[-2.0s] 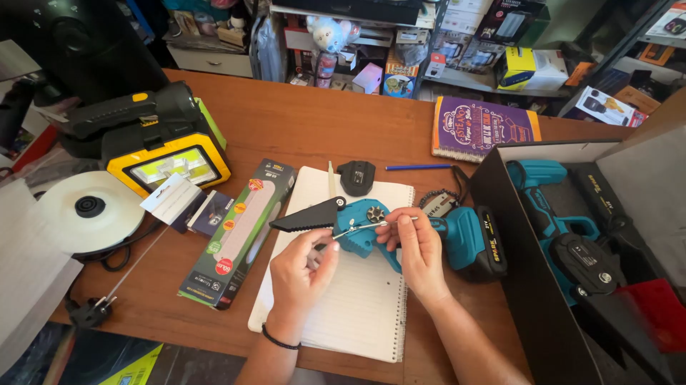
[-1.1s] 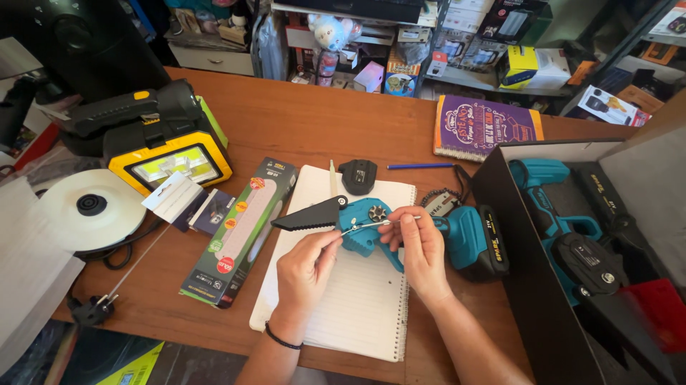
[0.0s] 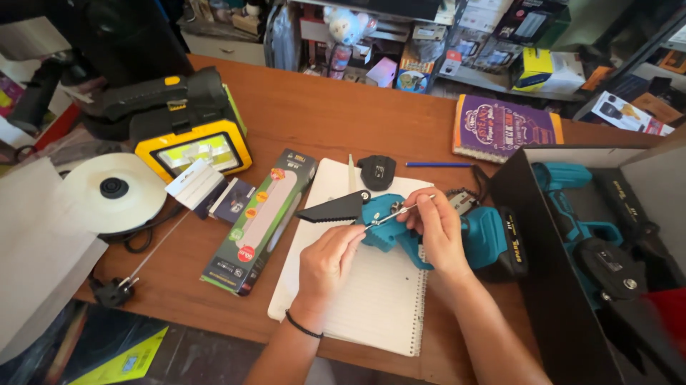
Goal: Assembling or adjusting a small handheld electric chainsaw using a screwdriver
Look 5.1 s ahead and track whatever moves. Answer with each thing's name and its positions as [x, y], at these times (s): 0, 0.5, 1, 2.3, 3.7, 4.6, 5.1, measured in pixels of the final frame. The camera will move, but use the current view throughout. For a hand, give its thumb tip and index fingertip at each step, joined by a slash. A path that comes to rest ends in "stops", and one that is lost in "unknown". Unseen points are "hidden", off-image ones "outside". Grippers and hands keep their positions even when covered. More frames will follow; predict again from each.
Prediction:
small silver wrench: [405, 210] [406, 215] [406, 217] [420, 218] [401, 219] [407, 216] [401, 224]
small thin screwdriver: [363, 229] [364, 229] [363, 228] [360, 230] [348, 232] stops
right hand: [424, 196]/[406, 205] [424, 205]/[405, 212] [424, 210]/[406, 216] [442, 216]/[418, 214] [427, 211]/[407, 217] [428, 208]/[408, 217] [413, 218]/[402, 221]

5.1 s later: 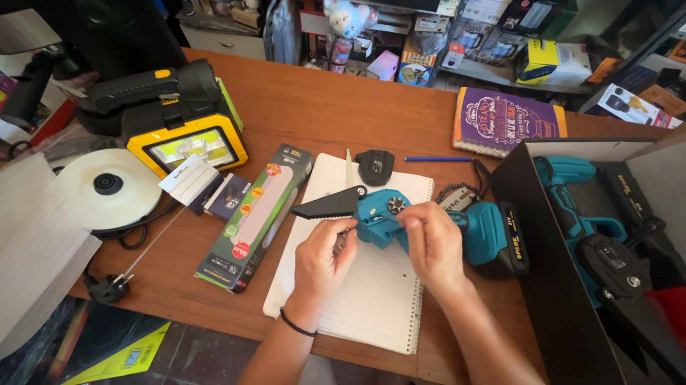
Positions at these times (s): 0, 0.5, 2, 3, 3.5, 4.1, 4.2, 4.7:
small silver wrench: [399, 220] [406, 211] [403, 203] [430, 202] [404, 207] [395, 215] stops
small thin screwdriver: [343, 233] [345, 232] [349, 227] [356, 228] [361, 225] stops
right hand: [411, 214]/[400, 217] [426, 202]/[408, 211] [405, 209]/[403, 201] [435, 201]/[419, 198] [403, 208]/[400, 199] [387, 218]/[383, 207] [384, 222]/[381, 211] [394, 217]/[391, 210]

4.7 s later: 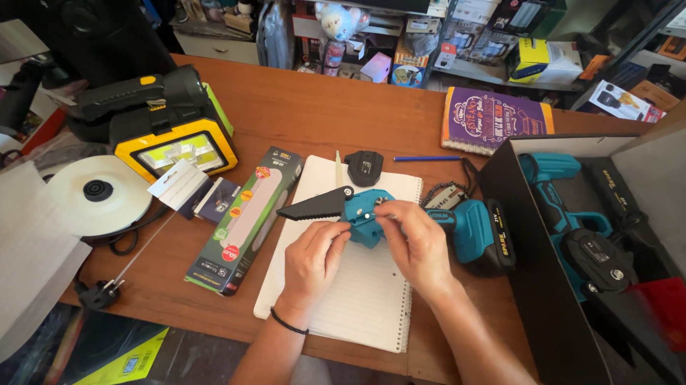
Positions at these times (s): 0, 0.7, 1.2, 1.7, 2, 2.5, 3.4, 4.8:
small silver wrench: [382, 216] [379, 213] [372, 220] [370, 218] [370, 217] [380, 207] [368, 194] [371, 206]
right hand: [381, 217]/[377, 210] [377, 218]/[375, 206] [370, 223]/[366, 214] [370, 221]/[365, 214] [370, 221]/[369, 212] [379, 213]/[381, 209] [372, 206]/[382, 209] [370, 201]/[374, 202]

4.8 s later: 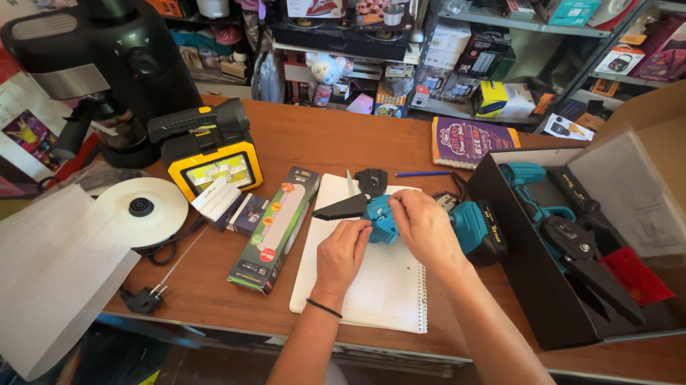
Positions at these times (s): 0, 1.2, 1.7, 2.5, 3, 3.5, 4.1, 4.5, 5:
small silver wrench: [390, 205] [403, 210] [392, 201] [390, 211] [407, 223] [426, 214] [435, 187] [425, 200] [415, 205]
right hand: [389, 201]/[391, 203] [412, 203]/[403, 208] [389, 196]/[392, 204] [390, 215]/[390, 216] [410, 224]/[402, 220] [438, 216]/[427, 211] [446, 187]/[435, 184] [441, 198]/[430, 196] [434, 200]/[419, 202]

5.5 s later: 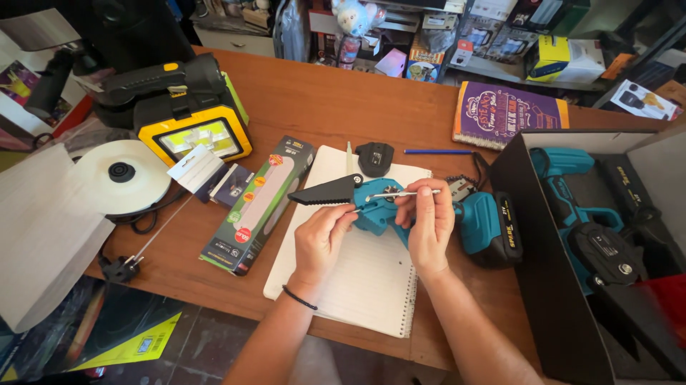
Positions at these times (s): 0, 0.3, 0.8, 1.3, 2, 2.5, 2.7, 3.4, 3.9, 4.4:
small silver wrench: [404, 194] [405, 193] [404, 193] [379, 245] [359, 249] [349, 251] [354, 259] [410, 198] [391, 206] [390, 207]
right hand: [429, 190]/[414, 190] [429, 189]/[412, 190] [428, 188]/[411, 189] [363, 247]/[361, 255] [365, 245]/[353, 240] [361, 246]/[358, 247] [357, 256]/[364, 249] [392, 199]/[390, 193] [378, 205]/[377, 200] [376, 206]/[375, 201]

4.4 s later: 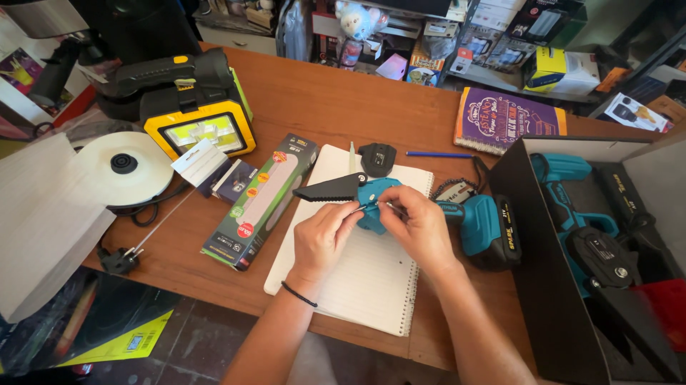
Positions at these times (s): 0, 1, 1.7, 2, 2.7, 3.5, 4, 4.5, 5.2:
small silver wrench: [396, 209] [393, 209] [402, 200] [415, 181] [416, 187] [398, 194] stops
right hand: [382, 207]/[381, 202] [381, 208]/[378, 203] [389, 207]/[391, 191] [424, 188]/[416, 183] [426, 185]/[430, 169] [406, 194]/[409, 177] [416, 186]/[417, 173] stops

